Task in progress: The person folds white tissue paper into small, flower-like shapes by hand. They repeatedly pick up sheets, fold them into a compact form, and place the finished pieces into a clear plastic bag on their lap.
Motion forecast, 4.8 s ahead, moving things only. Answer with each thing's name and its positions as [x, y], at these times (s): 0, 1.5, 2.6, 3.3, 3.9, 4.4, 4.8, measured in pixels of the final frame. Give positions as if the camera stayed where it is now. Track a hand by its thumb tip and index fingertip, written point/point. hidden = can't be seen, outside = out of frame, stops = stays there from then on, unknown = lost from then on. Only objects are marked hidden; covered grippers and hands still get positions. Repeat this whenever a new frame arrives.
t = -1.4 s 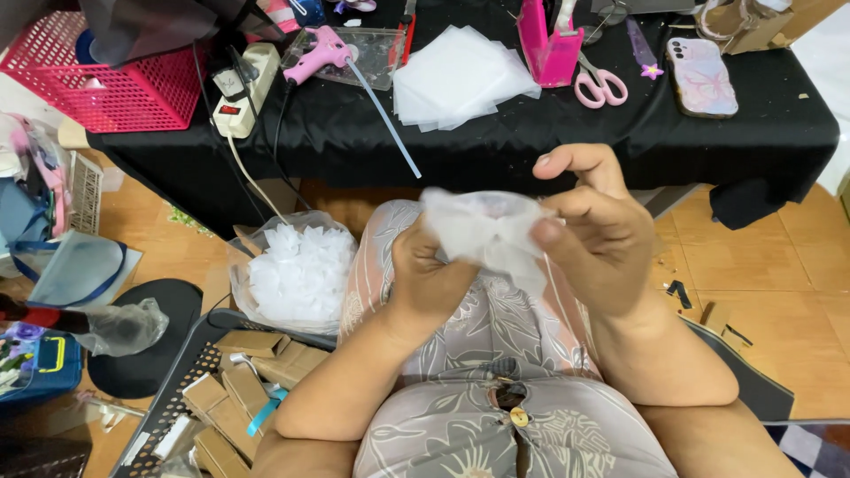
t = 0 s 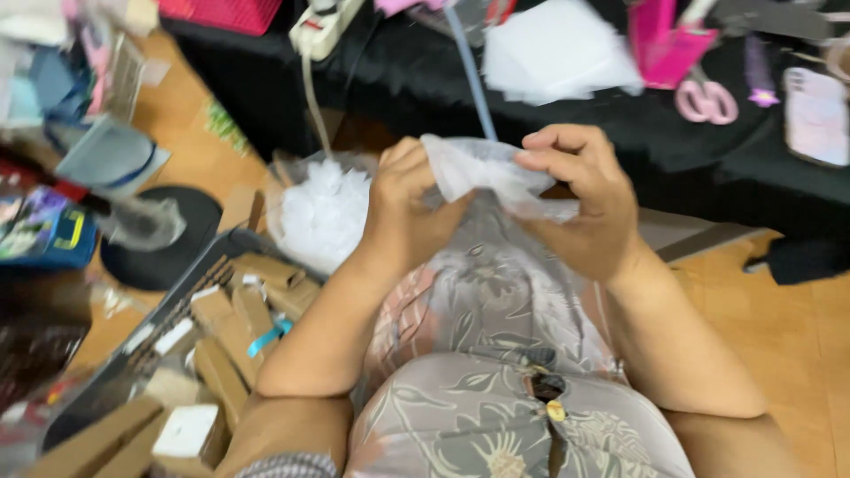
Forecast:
white tissue paper sheet: hidden hidden [489, 168] [554, 197] [558, 198] [540, 179] [543, 180]
left hand: [472, 184]/[463, 181] [331, 183]/[297, 143] [428, 145]/[505, 151] [499, 175]/[576, 181] [563, 194]/[565, 178] [534, 182]/[535, 173] [533, 180]/[535, 173]
right hand: [504, 206]/[526, 157] [557, 101]/[559, 35] [492, 206]/[490, 197] [565, 192]/[606, 131] [585, 194]/[631, 137] [604, 238]/[650, 204] [616, 326]/[650, 338]

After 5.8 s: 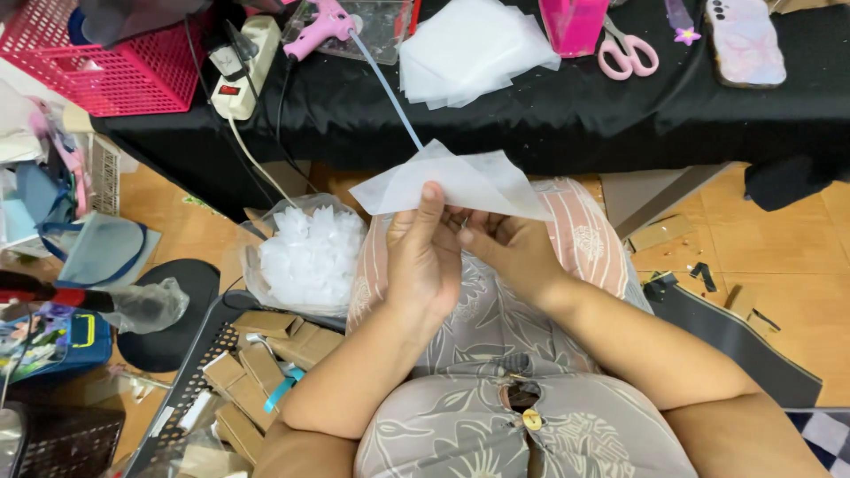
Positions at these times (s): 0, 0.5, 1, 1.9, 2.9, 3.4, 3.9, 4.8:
white tissue paper sheet: [449, 183] [468, 183] [486, 177] [499, 175] [502, 186] [499, 196] [485, 196] [496, 175]
left hand: [429, 184]/[442, 193] [457, 188]/[463, 189] [478, 193]/[473, 199] [481, 202]/[478, 198] [483, 205]/[477, 198] [489, 209]/[481, 200] [484, 208]/[476, 198] [478, 205]/[471, 190]
right hand: [458, 233]/[474, 241] [482, 211]/[484, 207] [495, 198]/[495, 192] [493, 199]/[498, 196] [496, 214]/[496, 218] [497, 209]/[506, 200] [507, 222]/[490, 214] [507, 214]/[504, 208]

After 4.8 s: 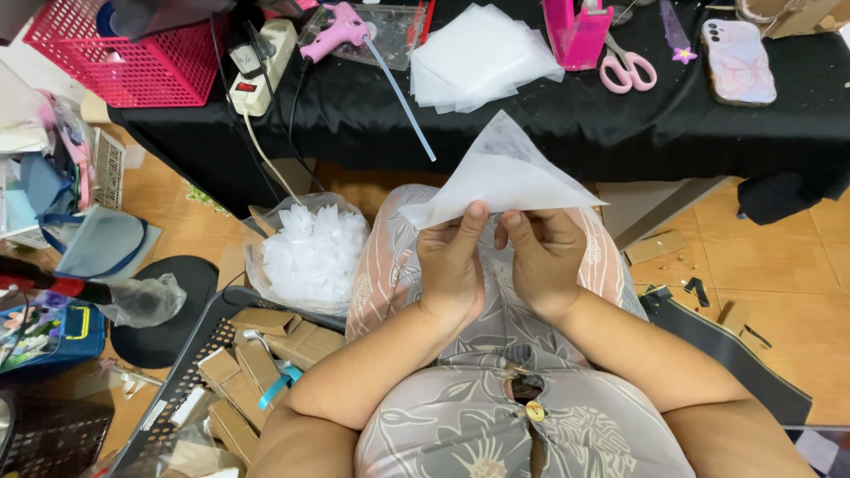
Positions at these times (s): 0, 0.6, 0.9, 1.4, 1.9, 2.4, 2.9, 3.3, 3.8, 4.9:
white tissue paper sheet: [502, 175] [493, 199] [497, 192] [506, 204] [519, 218] [526, 234] [516, 239] [519, 257] [531, 249] [515, 240]
left hand: [484, 203]/[477, 189] [492, 207]/[487, 199] [501, 215]/[488, 208] [498, 217]/[494, 206] [519, 230]/[508, 218] [507, 228]/[504, 221] [488, 223]/[499, 231] [496, 251]/[495, 252] [506, 243]/[500, 249] [517, 247]/[511, 229]
right hand: [511, 214]/[508, 207] [500, 215]/[499, 205] [505, 214]/[508, 214] [507, 214]/[510, 220] [506, 222]/[512, 227] [518, 221]/[521, 220] [503, 238]/[510, 231] [509, 243]/[523, 222] [509, 244]/[535, 231] [520, 231]/[527, 239]

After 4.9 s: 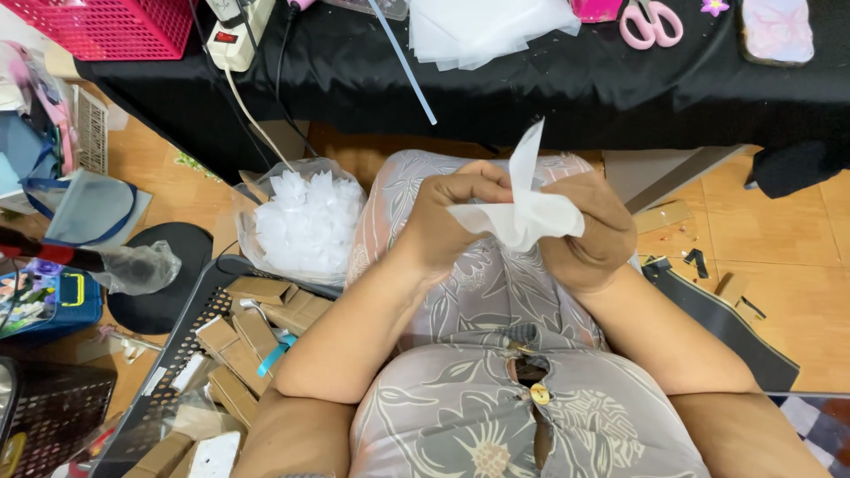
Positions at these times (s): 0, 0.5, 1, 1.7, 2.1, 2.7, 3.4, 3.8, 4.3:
white tissue paper sheet: [523, 210] [538, 212] [560, 208] [549, 253] [523, 202] [513, 154] [502, 144] [500, 149] [510, 161]
left hand: [525, 217]/[518, 198] [547, 222]/[540, 187] [537, 224]/[535, 197] [548, 249]/[551, 233] [536, 207]/[539, 187] [529, 176]/[525, 176] [532, 173]/[531, 170] [526, 178]/[525, 173] [529, 183]/[523, 166]
right hand: [528, 200]/[536, 210] [543, 208]/[555, 199] [531, 222]/[534, 206] [535, 239]/[534, 239] [528, 225]/[520, 213] [528, 171]/[539, 182] [531, 175]/[535, 186] [522, 184]/[537, 177] [536, 176]/[537, 176]

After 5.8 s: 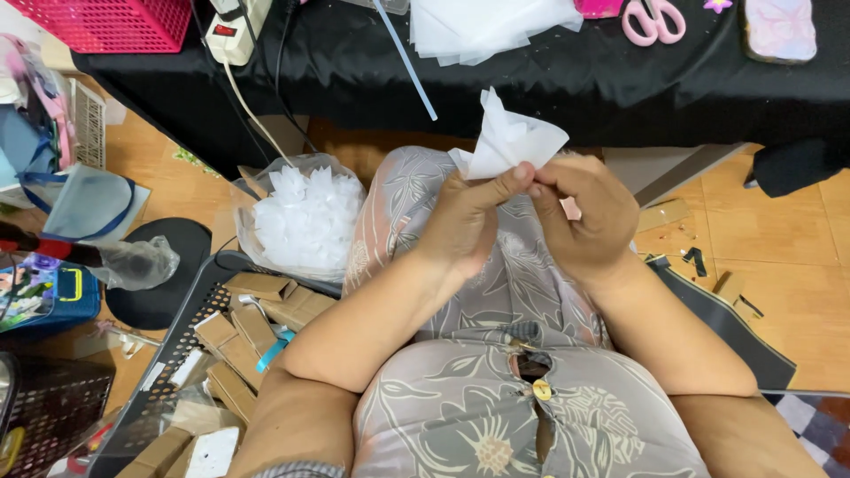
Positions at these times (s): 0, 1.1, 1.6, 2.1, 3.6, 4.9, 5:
white tissue paper sheet: [509, 142] [499, 142] [515, 149] [548, 185] [490, 168] [414, 128] [410, 130]
left hand: [537, 165]/[531, 144] [535, 161]/[532, 152] [550, 168]/[543, 153] [557, 206]/[549, 188] [525, 184]/[523, 157] [445, 142]/[433, 122] [440, 142]/[428, 123]
right hand: [526, 181]/[534, 173] [533, 188]/[535, 182] [545, 175]/[540, 180] [542, 190]/[555, 193] [520, 191]/[539, 168] outside outside

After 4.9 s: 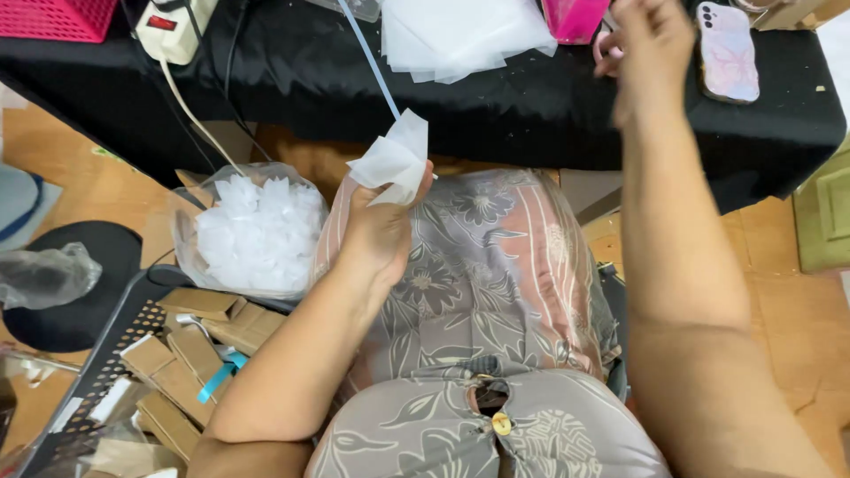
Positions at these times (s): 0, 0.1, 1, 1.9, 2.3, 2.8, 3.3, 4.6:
white tissue paper sheet: [393, 159] [388, 161] [365, 172] [454, 195] [458, 206] stops
left hand: [427, 177]/[413, 153] [421, 176]/[407, 153] [402, 181]/[386, 166] [469, 213]/[466, 193] [470, 215]/[469, 203] stops
right hand: [613, 9]/[619, 10] outside outside outside outside outside outside outside

